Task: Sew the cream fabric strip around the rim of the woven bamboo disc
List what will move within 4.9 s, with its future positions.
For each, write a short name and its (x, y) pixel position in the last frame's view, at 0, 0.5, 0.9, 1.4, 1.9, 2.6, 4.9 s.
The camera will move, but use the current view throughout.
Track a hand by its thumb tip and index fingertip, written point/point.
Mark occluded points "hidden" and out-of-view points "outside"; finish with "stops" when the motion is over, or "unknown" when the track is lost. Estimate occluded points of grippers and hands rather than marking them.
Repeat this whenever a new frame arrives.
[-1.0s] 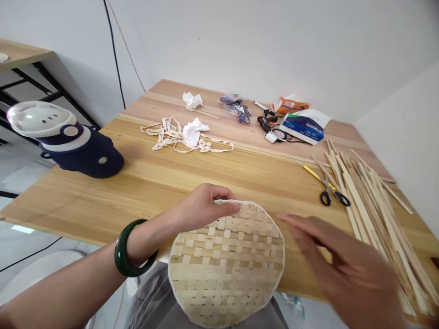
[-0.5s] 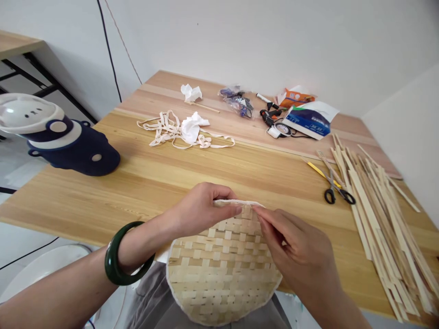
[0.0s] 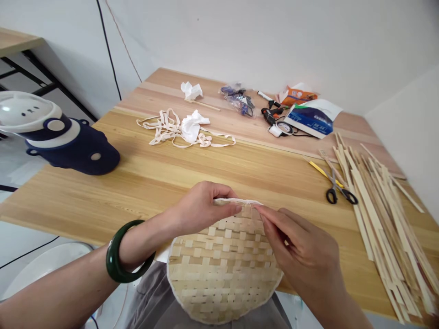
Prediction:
round woven bamboo disc with cream rim: (225, 261) (223, 263) (219, 269) (220, 274) (225, 278) (246, 278) (224, 182)
sewing needle with cream thread: (253, 207) hidden hidden hidden hidden (265, 195) (295, 219)
left hand: (243, 207)/(236, 216) (242, 207)/(237, 216) (241, 211)/(237, 221) (244, 213)/(236, 227) (249, 216)/(242, 228) (250, 221)/(242, 225) (213, 211)/(226, 211)
right hand: (266, 219)/(254, 208) (265, 219)/(251, 209) (269, 218)/(263, 234) (265, 218)/(264, 229) (271, 207)/(272, 206) (279, 180)/(281, 182) (286, 226)/(282, 222)

